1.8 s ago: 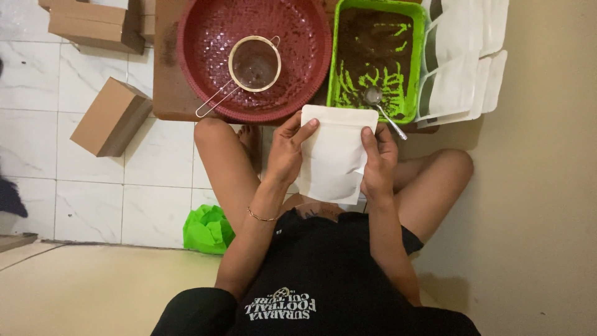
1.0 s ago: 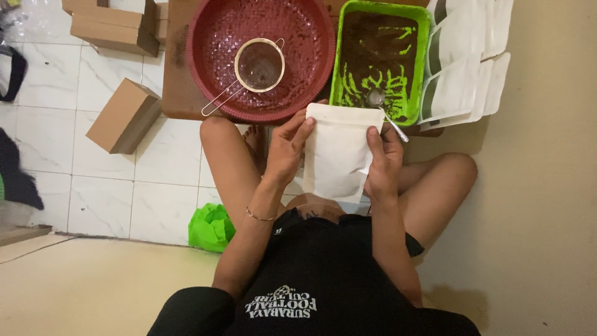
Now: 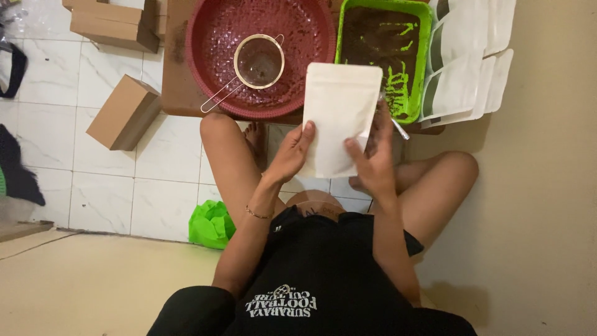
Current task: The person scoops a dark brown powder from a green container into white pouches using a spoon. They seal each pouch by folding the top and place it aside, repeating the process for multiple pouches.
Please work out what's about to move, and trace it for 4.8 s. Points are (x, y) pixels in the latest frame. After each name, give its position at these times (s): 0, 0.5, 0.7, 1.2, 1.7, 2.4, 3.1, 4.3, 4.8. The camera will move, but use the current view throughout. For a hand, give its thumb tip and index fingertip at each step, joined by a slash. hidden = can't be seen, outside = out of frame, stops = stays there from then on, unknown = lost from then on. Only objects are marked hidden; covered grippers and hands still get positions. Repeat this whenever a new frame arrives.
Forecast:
white pouch filled with brown powder: (340, 119) (347, 118) (345, 118) (354, 137) (357, 142) (382, 126) (418, 132) (412, 133) (401, 121)
left hand: (314, 115)/(330, 136) (331, 133)/(334, 108) (341, 139)/(338, 125) (334, 154)/(340, 144) (329, 165)/(336, 127) (340, 146)/(353, 121) (345, 156)/(342, 132) (342, 156)/(340, 156) (338, 159)/(332, 146)
right hand: (345, 141)/(385, 103) (333, 144)/(377, 107) (353, 136)/(375, 110) (356, 138)/(377, 120) (375, 125)/(385, 125) (384, 167)/(436, 84) (419, 147)/(411, 97) (383, 155)/(383, 111) (366, 148)/(372, 100)

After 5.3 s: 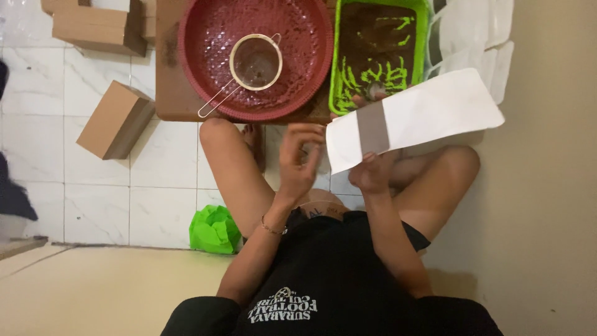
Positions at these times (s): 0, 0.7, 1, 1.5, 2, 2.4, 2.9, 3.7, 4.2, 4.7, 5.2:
white pouch filled with brown powder: (411, 119) (376, 117) (370, 121) (368, 110) (363, 124) (397, 125) (421, 103) (428, 68) (398, 80) (395, 112) (394, 117)
left hand: (320, 142)/(325, 138) (300, 124)/(311, 113) (290, 129)/(296, 118) (289, 116)/(292, 105) (296, 113)/(299, 107) (335, 117)/(356, 122) (348, 109)/(365, 101) (360, 115)/(360, 109) (351, 129)/(356, 114) (345, 151)/(348, 133) (342, 131)/(343, 106)
right hand: (356, 152)/(364, 125) (428, 123)/(415, 107) (428, 118)/(411, 106) (460, 121)/(430, 99) (428, 141)/(414, 132) (435, 130)/(429, 132) (472, 98)/(460, 101) (503, 50)/(469, 42) (406, 123)/(409, 110) (382, 155)/(389, 152) (397, 149)/(401, 144)

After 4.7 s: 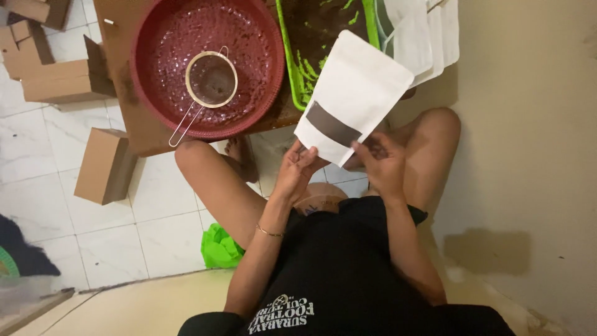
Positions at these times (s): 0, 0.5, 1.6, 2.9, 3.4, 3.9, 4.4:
white pouch filled with brown powder: (353, 97) (348, 102) (345, 82) (372, 90) (368, 106) (369, 120) (383, 106)
left hand: (315, 147)/(315, 129) (300, 131)/(297, 106) (303, 120)/(301, 84) (318, 112)/(337, 102) (305, 114)/(319, 101) (305, 118)/(324, 109) (304, 106)/(337, 105)
right hand: (350, 143)/(356, 138) (361, 135)/(362, 129) (335, 138)/(341, 105) (433, 75)/(425, 75) (405, 94)/(400, 93) (394, 115)/(390, 105) (414, 83)/(406, 111)

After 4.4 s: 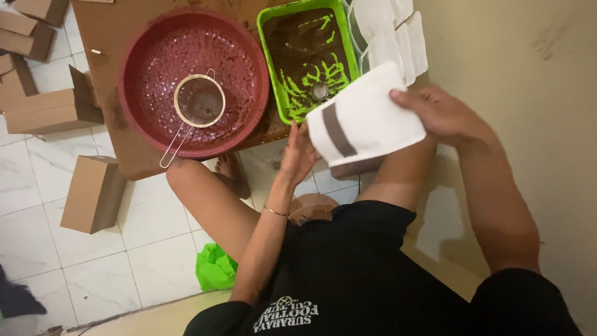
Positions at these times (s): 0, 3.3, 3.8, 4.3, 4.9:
white pouch filled with brown powder: (366, 114) outside outside stops
left hand: (292, 117)/(322, 115) (306, 123)/(302, 118) (307, 124)/(300, 116) (309, 122)/(303, 114) (309, 123)/(303, 111)
right hand: (391, 90)/(386, 116) outside unknown

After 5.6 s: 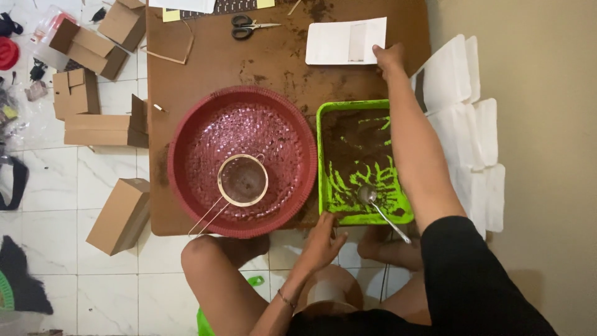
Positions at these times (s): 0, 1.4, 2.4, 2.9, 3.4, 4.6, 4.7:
empty white pouch with window: (346, 42) (412, 243) (400, 156) (383, 162) (388, 156) (376, 162) (378, 159)
left hand: (346, 234)/(345, 216) (355, 188)/(357, 192) (370, 159)/(378, 158) (356, 156)/(354, 166) (400, 198)/(378, 119) (373, 153)/(374, 131) (362, 148)/(367, 122)
right hand: (375, 45)/(392, 46) (490, 283)/(467, 231) (400, 159)/(380, 149) (404, 149)/(390, 139) (382, 152)/(369, 146) (438, 180)/(381, 142) (435, 177)/(382, 140)

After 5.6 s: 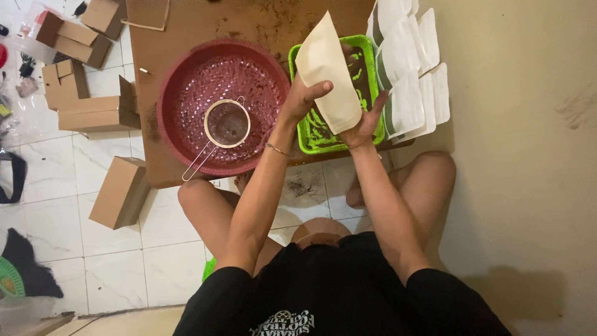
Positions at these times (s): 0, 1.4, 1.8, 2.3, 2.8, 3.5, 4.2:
empty white pouch with window: (327, 75) (325, 61) (325, 74) (327, 79) (326, 83) (325, 92) (323, 96)
left hand: (352, 81)/(339, 46) (331, 52)/(329, 54) (294, 29)/(293, 11) (330, 43)/(300, 23) (327, 44)/(287, 35) (315, 50)/(299, 40) (284, 55)/(288, 60)
right hand: (388, 94)/(338, 77) (334, 112)/(324, 88) (335, 124)/(327, 97) (339, 131)/(329, 103) (335, 132)/(327, 116) (335, 137)/(327, 124) (338, 141)/(329, 131)

